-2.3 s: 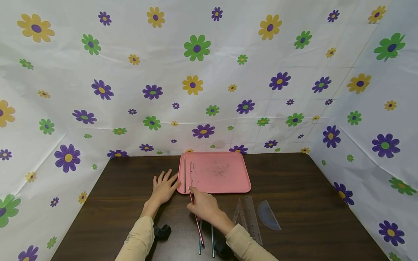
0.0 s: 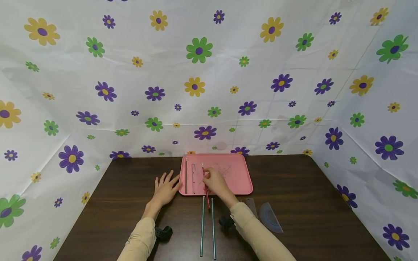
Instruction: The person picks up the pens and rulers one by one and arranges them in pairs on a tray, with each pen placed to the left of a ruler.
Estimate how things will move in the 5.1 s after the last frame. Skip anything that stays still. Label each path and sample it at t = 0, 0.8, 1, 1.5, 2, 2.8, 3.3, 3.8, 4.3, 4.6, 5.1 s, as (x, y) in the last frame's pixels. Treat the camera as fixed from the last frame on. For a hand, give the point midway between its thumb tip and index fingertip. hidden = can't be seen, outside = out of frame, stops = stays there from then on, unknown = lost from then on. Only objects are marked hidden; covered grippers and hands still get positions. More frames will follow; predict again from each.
red pencil: (206, 186) (204, 183) (204, 183) (204, 179) (204, 178) stops
right hand: (206, 175) (204, 173) (204, 175) (204, 174) (203, 174) (203, 173) (204, 174) (206, 174) (210, 178) (214, 183) (220, 190)

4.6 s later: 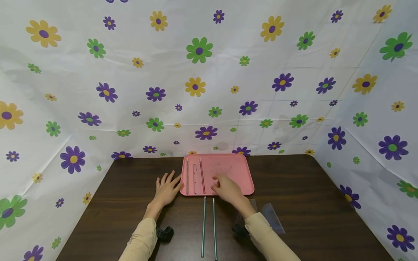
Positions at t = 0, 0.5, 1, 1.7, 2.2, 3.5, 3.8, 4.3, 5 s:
right hand: (215, 183) (222, 191) (227, 197) (233, 212) (235, 218) (235, 216) (238, 213) (242, 209) (244, 214)

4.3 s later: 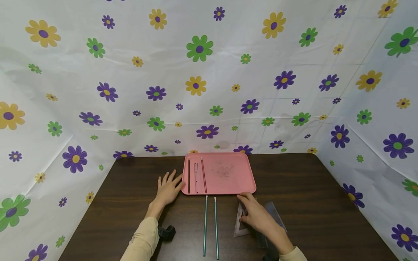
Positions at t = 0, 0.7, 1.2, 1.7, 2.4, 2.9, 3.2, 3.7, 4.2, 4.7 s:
clear triangular set square: (242, 222) (245, 221) (245, 222) (242, 220) (236, 203) (231, 196) (228, 192) (225, 187) (222, 184) (220, 182)
right hand: (243, 208) (245, 213) (245, 213) (240, 210) (237, 192) (232, 185) (229, 180) (225, 176) (221, 174) (217, 171)

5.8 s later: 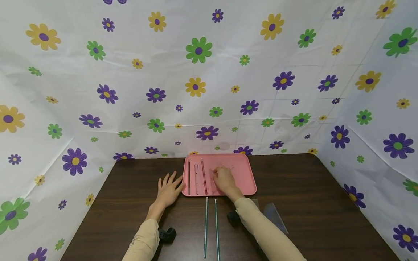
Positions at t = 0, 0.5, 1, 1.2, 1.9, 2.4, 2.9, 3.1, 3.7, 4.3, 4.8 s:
right hand: (216, 173) (215, 175) (216, 174) (216, 176) (215, 179) (210, 184) (206, 194) (205, 199) (204, 202) (203, 201) (204, 198)

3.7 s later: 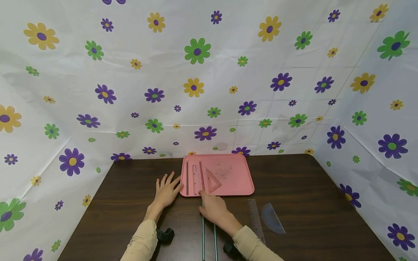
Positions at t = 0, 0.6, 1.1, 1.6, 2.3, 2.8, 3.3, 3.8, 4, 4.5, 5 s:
green pencil: (203, 228) (201, 227) (206, 223) (207, 218) (217, 207) (222, 196) (225, 190) (224, 186) (224, 184) (222, 180) (223, 178)
right hand: (203, 202) (201, 201) (202, 199) (204, 194) (213, 186) (220, 176) (224, 173) (224, 171) stops

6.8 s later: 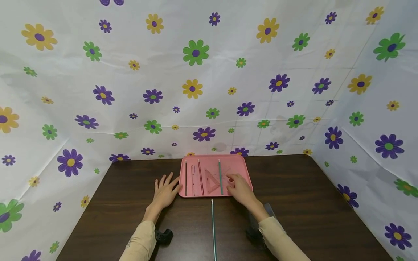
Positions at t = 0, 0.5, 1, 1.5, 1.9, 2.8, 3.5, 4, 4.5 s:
clear straight ruler: (258, 222) (258, 222) (258, 222) (258, 222) (259, 225) (257, 225) (259, 227) (253, 224) (247, 220)
right hand: (230, 182) (239, 188) (249, 194) (250, 204) (251, 209) (251, 209) (249, 207) (250, 202) (249, 194)

